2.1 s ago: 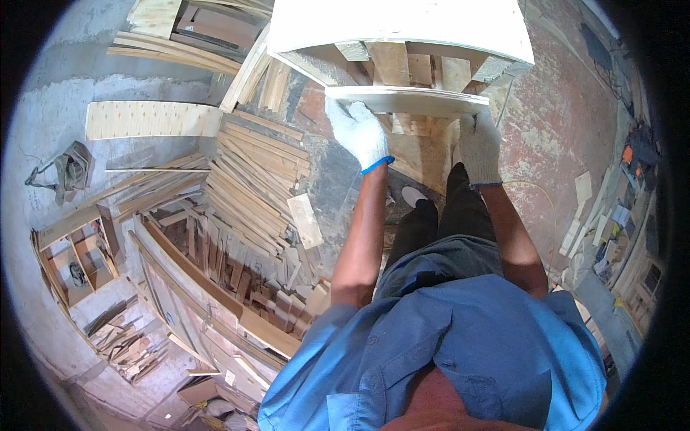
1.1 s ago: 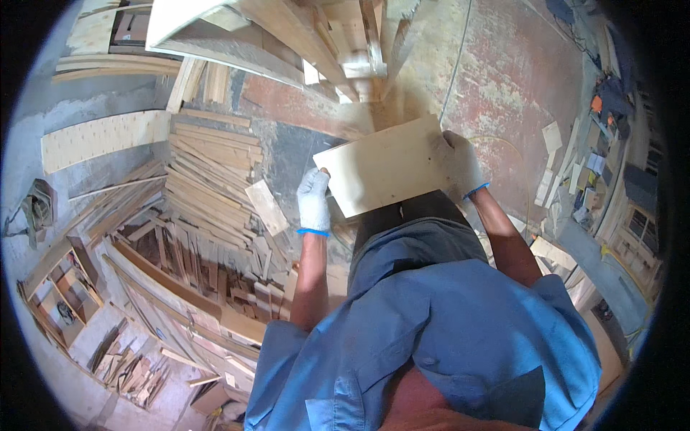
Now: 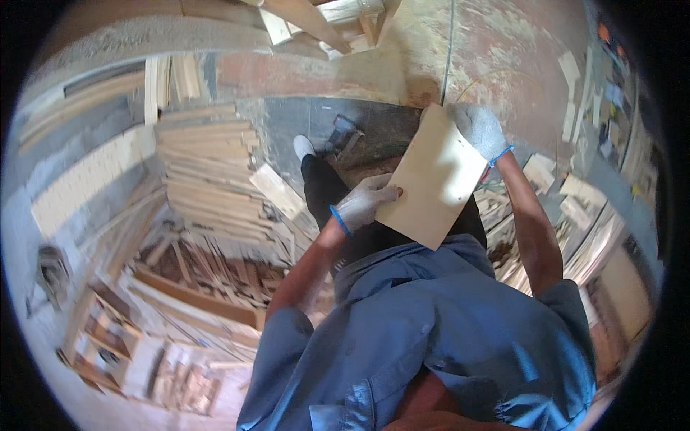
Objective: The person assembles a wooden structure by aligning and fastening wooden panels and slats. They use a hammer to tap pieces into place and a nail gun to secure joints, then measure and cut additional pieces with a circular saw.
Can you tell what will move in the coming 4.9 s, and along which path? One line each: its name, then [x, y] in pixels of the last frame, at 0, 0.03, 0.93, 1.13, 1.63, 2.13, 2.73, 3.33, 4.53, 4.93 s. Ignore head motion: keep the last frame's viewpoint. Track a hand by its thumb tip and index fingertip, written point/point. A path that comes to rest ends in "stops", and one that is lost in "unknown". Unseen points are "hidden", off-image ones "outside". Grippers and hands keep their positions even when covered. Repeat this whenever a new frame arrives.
plywood panel with pinkish face: [433, 177] [423, 174] [326, 166] [357, 112] [386, 83] [390, 81] [392, 86] [391, 84] [379, 77] [385, 78]
pale plywood panel with nail holes: hidden hidden hidden hidden hidden [391, 78] [392, 84] [390, 81] [383, 60] [388, 64]
claw hammer with wooden handle: hidden hidden [393, 163] [393, 163] [399, 158] [420, 131] [423, 114] [426, 110] [403, 86] [425, 102]
left hand: [400, 190]/[407, 182] [391, 187]/[399, 180] [313, 180]/[312, 178] [344, 121]/[339, 119] [370, 88]/[368, 81] [372, 87]/[373, 79] [373, 91]/[374, 84] [372, 89]/[372, 82] [371, 70]/[375, 57] [371, 80]/[369, 70]
right hand: [452, 113]/[456, 114] [452, 112]/[457, 111] [329, 232]/[327, 232] [383, 185]/[383, 186] [389, 154]/[392, 161] [408, 133]/[409, 130] [411, 121]/[411, 126] [413, 118]/[413, 122] [398, 92]/[401, 96] [413, 103]/[413, 107]

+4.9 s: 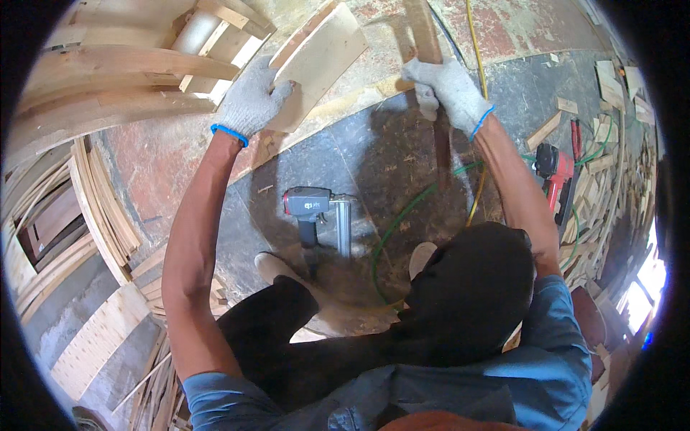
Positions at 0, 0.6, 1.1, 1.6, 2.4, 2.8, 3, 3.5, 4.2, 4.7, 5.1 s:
plywood panel with pinkish face: [318, 65] [316, 66] [315, 74] [311, 79] [323, 81] [315, 70] [320, 80] [318, 83] [309, 111] [312, 121] [319, 106]
pale plywood panel with nail holes: [302, 34] [298, 34] [288, 45] hidden hidden hidden hidden hidden [308, 107] [311, 118] [319, 103]
claw hammer with wooden handle: [429, 56] [404, 79] [409, 79] [399, 85] [421, 97] [418, 101] [414, 107] [398, 100] [439, 95] [416, 118] [433, 120]
left hand: [291, 85]/[279, 71] [284, 80]/[280, 61] [286, 83]/[280, 84] [277, 81]/[270, 75] [286, 88]/[282, 77] [279, 76]/[275, 72] [289, 81]/[276, 79] [283, 87]/[277, 81] [307, 164]/[304, 144] [258, 140]/[260, 141] [257, 123]/[255, 125]
right hand: [406, 72]/[413, 84] [396, 95]/[403, 107] [393, 78]/[393, 94] [380, 79]/[373, 92] [403, 101]/[418, 113] [400, 98]/[400, 111] [396, 91]/[399, 105] [382, 97]/[390, 108] [427, 118]/[421, 124] [408, 145]/[411, 147] [421, 145]/[423, 151]

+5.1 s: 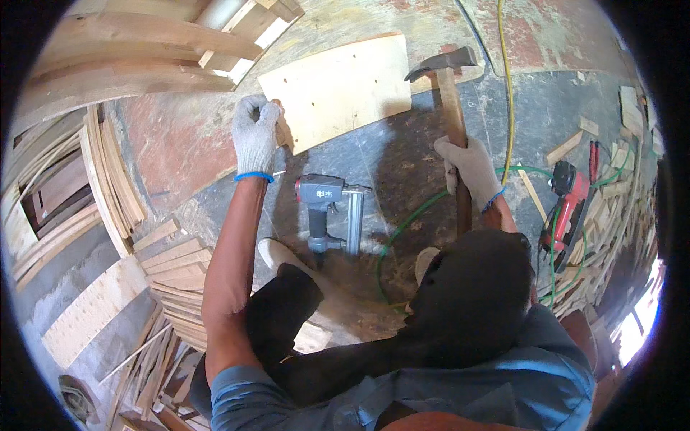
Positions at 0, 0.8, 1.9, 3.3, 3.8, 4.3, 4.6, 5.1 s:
plywood panel with pinkish face: [340, 94] [375, 50] [385, 52] [381, 46] [375, 40] [375, 38] [381, 47] [382, 36]
pale plywood panel with nail holes: [340, 91] [379, 59] [390, 62] [387, 63] [383, 66] [381, 72] [424, 74] [446, 119]
claw hammer with wooden handle: [455, 121] [475, 87] [465, 103] [460, 96] [451, 86] [419, 93] [387, 93] [459, 102]
left hand: [274, 105]/[272, 107] [306, 101]/[295, 96] [348, 77]/[340, 54] [363, 67]/[349, 55] [361, 64]/[347, 55] [359, 57]/[345, 44] [378, 75]/[361, 63] [351, 100]/[344, 93]
right hand: [441, 144]/[442, 151] [457, 109]/[458, 117] [441, 137]/[441, 145] [448, 129]/[456, 139] [442, 116]/[455, 129] [400, 124]/[402, 132] [362, 115]/[364, 123] [443, 126]/[447, 134]

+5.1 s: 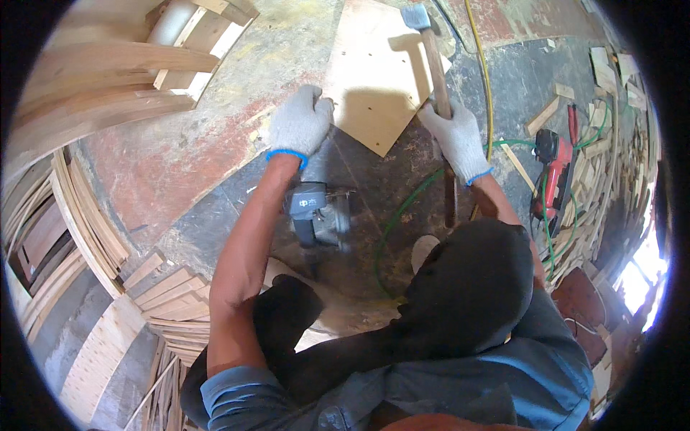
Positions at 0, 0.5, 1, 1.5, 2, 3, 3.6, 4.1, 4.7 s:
plywood panel with pinkish face: [347, 27] [357, 44] [369, 45] [358, 40] [343, 42] [329, 71] [329, 71] [333, 64] [214, 68]
claw hammer with wooden handle: [439, 86] [455, 133] [470, 135] [471, 136] [472, 139] [364, 46] [395, 44] [451, 36] [451, 36]
left hand: [323, 98]/[315, 91] [332, 111]/[337, 114] [357, 101]/[358, 103] [319, 88]/[332, 66] [291, 65]/[286, 66] [305, 116]/[304, 93] [301, 118]/[301, 93] [319, 127]/[320, 96] [191, 120]/[189, 110]
right hand: [425, 114]/[429, 120] [444, 160]/[451, 155] [463, 165]/[471, 162] [459, 166]/[469, 161] [457, 165]/[458, 165] [392, 60]/[409, 51] [414, 73]/[428, 64] [415, 59]/[423, 39] outside

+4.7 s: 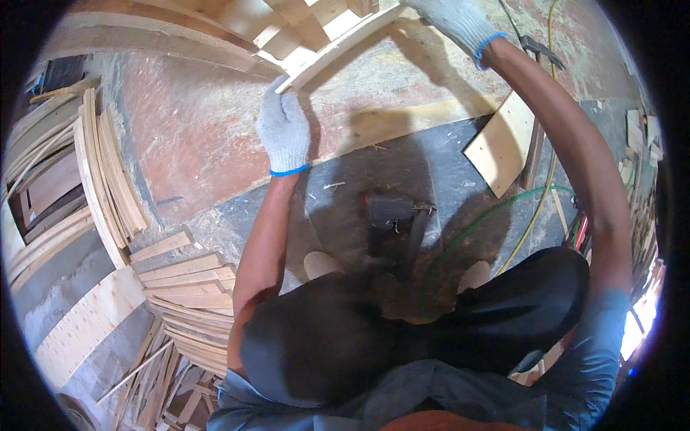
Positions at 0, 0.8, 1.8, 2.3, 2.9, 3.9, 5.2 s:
plywood panel with pinkish face: [340, 47] [311, 31] [321, 32] [311, 32] [297, 37] [321, 17] [302, 24]
left hand: [289, 94]/[286, 82] [272, 80]/[266, 83] [286, 78]/[279, 81] [276, 75]/[272, 86] [269, 78]/[269, 87] [316, 67]/[301, 41] [273, 30]/[239, 45]
right hand: outside [369, 12]/outside [381, 17]/[390, 16] [339, 23]/[345, 26] [320, 26]/[328, 28] [354, 16]/[357, 19] [579, 214]/[587, 216]

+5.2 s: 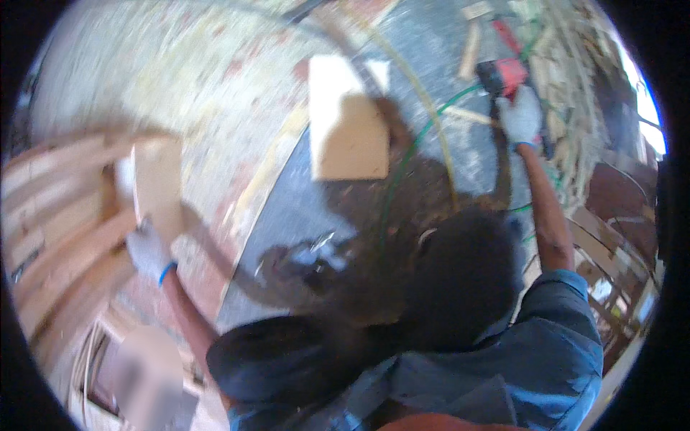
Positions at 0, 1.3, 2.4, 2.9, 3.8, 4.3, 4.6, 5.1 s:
plywood panel with pinkish face: [158, 185] [163, 184] [161, 178] [152, 178] [157, 171] [162, 176] stops
gray pneumatic nail gun: [302, 262] [313, 263] [237, 199] [218, 204] [270, 223] [226, 144] [219, 157] [213, 153]
left hand: [146, 214]/[141, 232] [154, 204]/[145, 219] [151, 206]/[145, 221] [143, 197]/[134, 212] [144, 197]/[141, 207] [150, 203]/[143, 217] stops
right hand: [502, 100]/[513, 93] [333, 296]/[340, 281] [233, 227]/[234, 214] [240, 229]/[244, 217] [274, 203]/[250, 195] [224, 158]/[223, 159] [217, 164]/[214, 157] [210, 163]/[208, 159]

